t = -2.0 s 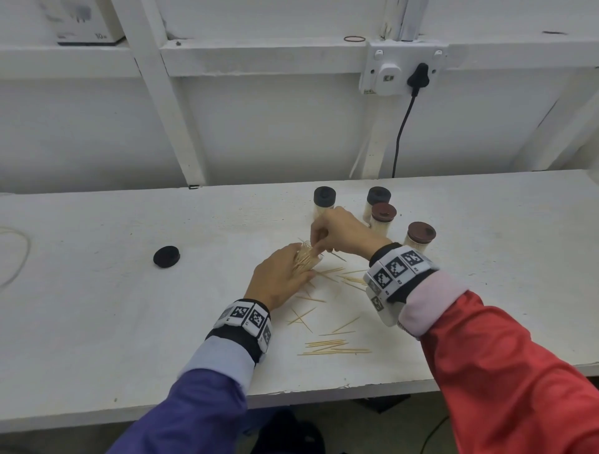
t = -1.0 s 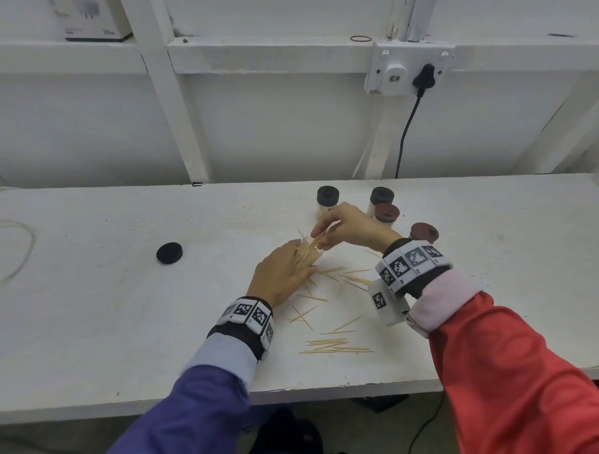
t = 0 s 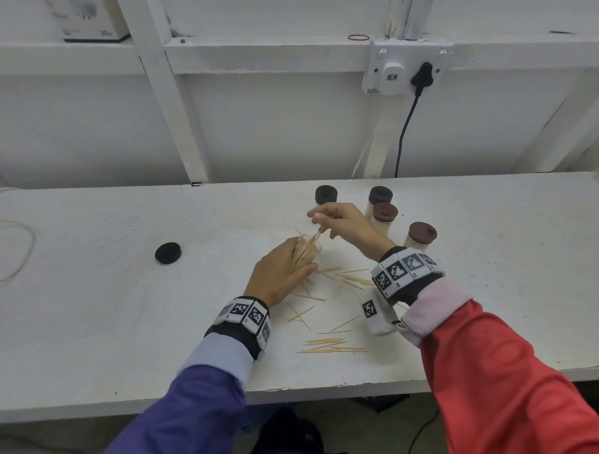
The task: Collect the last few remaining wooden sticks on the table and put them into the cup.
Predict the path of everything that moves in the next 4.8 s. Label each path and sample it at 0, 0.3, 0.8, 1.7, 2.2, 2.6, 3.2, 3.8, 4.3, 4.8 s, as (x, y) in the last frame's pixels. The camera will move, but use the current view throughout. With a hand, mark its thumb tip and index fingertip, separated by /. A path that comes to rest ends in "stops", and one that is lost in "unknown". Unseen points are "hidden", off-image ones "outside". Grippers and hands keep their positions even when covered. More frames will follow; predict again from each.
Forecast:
bunch of wooden toothpicks: (330, 271) (330, 271) (330, 271) (324, 276) (324, 277) (325, 280) (324, 276) (327, 271) (319, 250) (315, 251)
right hand: (315, 215)/(309, 216) (302, 226)/(298, 220) (307, 219)/(306, 215) (333, 277)/(331, 277) (335, 271)/(331, 273) (337, 275)/(336, 276) (334, 270)/(335, 272) (337, 263)/(338, 264) (334, 249)/(330, 247) (321, 249)/(320, 219)

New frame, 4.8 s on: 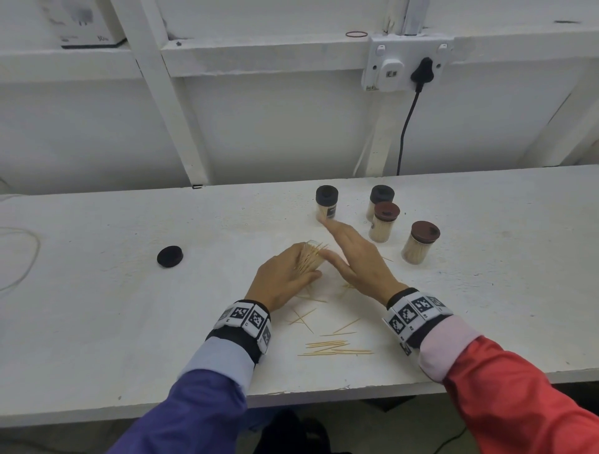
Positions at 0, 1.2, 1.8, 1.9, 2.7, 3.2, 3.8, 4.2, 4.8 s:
clear plastic toothpick cup: (309, 257) (305, 254) (305, 256) (306, 256) (309, 259) (308, 257) (303, 253) (304, 253) (298, 251)
bunch of wooden toothpicks: (348, 286) (354, 283) (347, 273) (347, 272) (317, 256) (314, 250) (312, 244) (311, 246) hidden
left hand: (321, 269)/(310, 252) (314, 266)/(299, 247) (314, 268)/(301, 246) (315, 268)/(301, 246) (318, 274)/(307, 254) (318, 269)/(306, 249) (313, 263)/(301, 247) (314, 265)/(301, 248) (308, 260)/(295, 245)
right hand: (321, 251)/(320, 220) (362, 290)/(357, 276) (357, 265)/(361, 271) (353, 262)/(358, 266) (321, 255)/(322, 242) (323, 249)/(314, 246) (317, 226)/(315, 219) (314, 245)/(317, 240) (307, 238)/(300, 240)

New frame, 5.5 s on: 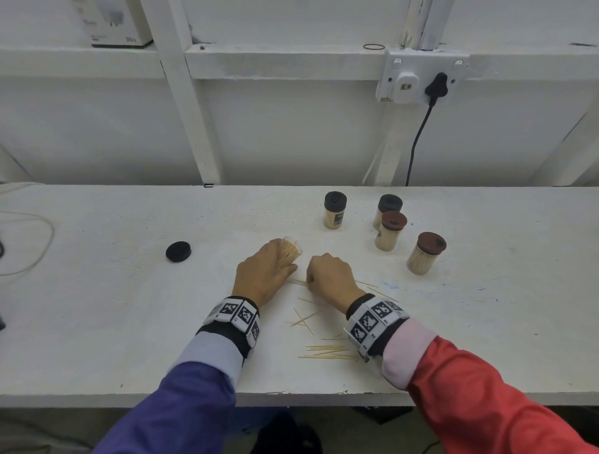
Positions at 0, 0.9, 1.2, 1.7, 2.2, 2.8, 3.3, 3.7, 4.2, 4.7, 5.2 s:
clear plastic toothpick cup: (287, 252) (288, 253) (287, 252) (297, 262) (292, 259) (293, 254) (292, 256) stops
bunch of wooden toothpicks: (299, 282) (304, 288) (310, 267) (299, 256) hidden hidden hidden hidden hidden hidden hidden
bunch of wooden toothpicks: (367, 284) hidden hidden hidden hidden (360, 284) (365, 288) (371, 291) (391, 309) (352, 295) (340, 282)
left hand: (295, 263)/(281, 246) (295, 264)/(280, 251) (293, 263)/(279, 249) (307, 273)/(295, 256) (305, 263)/(292, 245) (303, 266)/(288, 244) (303, 269)/(289, 249) (304, 269)/(289, 249) stops
right hand: (315, 276)/(313, 273) (320, 284)/(320, 283) (321, 263)/(319, 266) (304, 247)/(297, 246) (295, 255)/(293, 226) (377, 287)/(368, 287) (378, 287)/(374, 291) (386, 288)/(386, 290) (408, 307)/(403, 307) (362, 296)/(353, 295) (354, 274)/(345, 277)

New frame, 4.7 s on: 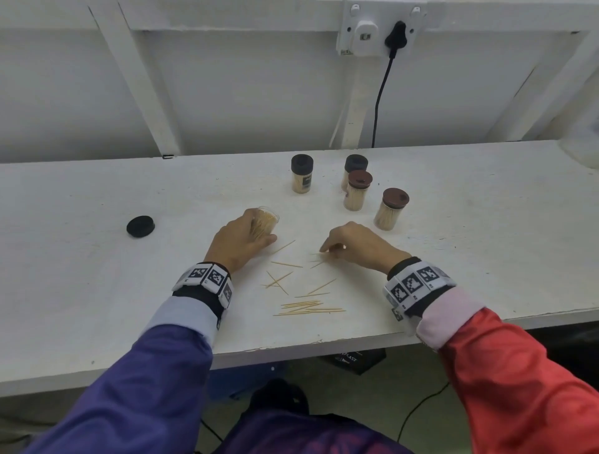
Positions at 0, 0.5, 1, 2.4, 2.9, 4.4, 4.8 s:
clear plastic toothpick cup: (264, 222) (265, 223) (271, 231) (252, 211) (252, 211) (254, 216) (255, 216)
bunch of wooden toothpicks: (322, 254) (310, 241) (274, 223) hidden hidden hidden hidden
bunch of wooden toothpicks: (278, 281) (278, 281) (278, 281) (278, 281) (278, 281) (310, 289) (302, 301)
left hand: (275, 234)/(258, 218) (276, 236)/(261, 217) (279, 242)/(269, 221) (263, 220)/(242, 203) (263, 221)/(242, 204) (266, 226)/(245, 210) (266, 228)/(246, 211)
right hand: (333, 254)/(324, 254) (324, 233)/(315, 237) (280, 215)/(272, 217) (288, 252)/(282, 254) (286, 237)/(278, 241) (307, 310)/(315, 290) (314, 299)/(312, 295)

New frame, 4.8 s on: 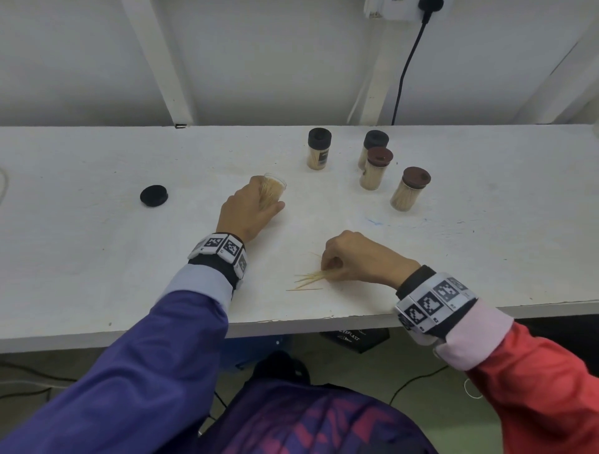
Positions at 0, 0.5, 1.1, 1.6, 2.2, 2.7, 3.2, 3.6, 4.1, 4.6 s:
clear plastic toothpick cup: (271, 190) (271, 191) (278, 196) (286, 205) (288, 206) (287, 205) (285, 201) (277, 195) stops
bunch of wooden toothpicks: (315, 277) (314, 277) (305, 269) (312, 228) (291, 200) (289, 199) (286, 194) hidden hidden hidden
left hand: (282, 202)/(261, 184) (283, 202)/(262, 184) (288, 209)/(270, 190) (287, 221)/(285, 195) (293, 224)/(290, 200) (296, 219)/(286, 201) (294, 213)/(283, 192) (292, 204)/(278, 191) (287, 203)/(270, 187) (287, 205)/(270, 190)
right hand: (328, 275)/(326, 271) (331, 271)/(329, 274) (325, 257)/(327, 263) (324, 233)/(323, 238) (302, 187)/(299, 193) (296, 199)/(292, 197) (300, 183)/(291, 179) (289, 184)/(272, 159) (333, 270)/(327, 247) (338, 254)/(339, 254)

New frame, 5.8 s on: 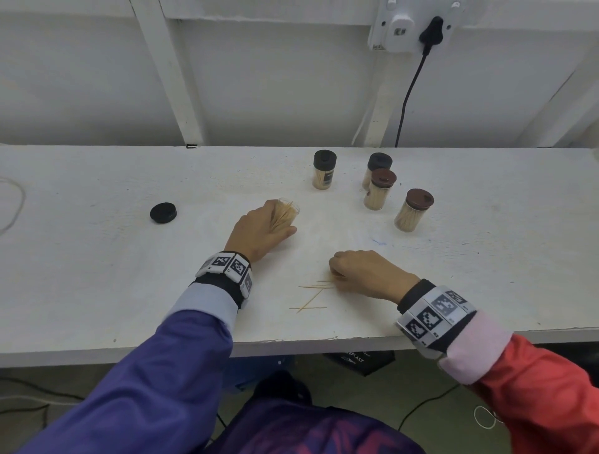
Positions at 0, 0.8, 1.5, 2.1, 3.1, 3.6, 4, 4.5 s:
clear plastic toothpick cup: (285, 214) (294, 226) (289, 220) (280, 211) (278, 211) (279, 211) (281, 213) (290, 225)
bunch of wooden toothpicks: (328, 281) (302, 219) (292, 212) hidden hidden hidden hidden hidden
bunch of wooden toothpicks: (310, 304) (310, 304) (310, 304) (310, 304) (304, 305) (305, 309) (307, 309) (311, 214)
left hand: (293, 226)/(277, 210) (303, 241)/(294, 217) (300, 232)/(287, 210) (293, 221)/(275, 203) (289, 222)/(270, 202) (290, 223)/(271, 202) (291, 225)/(273, 205) (303, 245)/(290, 219)
right hand: (341, 275)/(347, 277) (312, 218)/(305, 213) (308, 201)/(293, 199) (294, 245)/(290, 232) (319, 298)/(318, 299) (319, 301)/(321, 299) (319, 302)/(323, 298) (323, 208)/(320, 211)

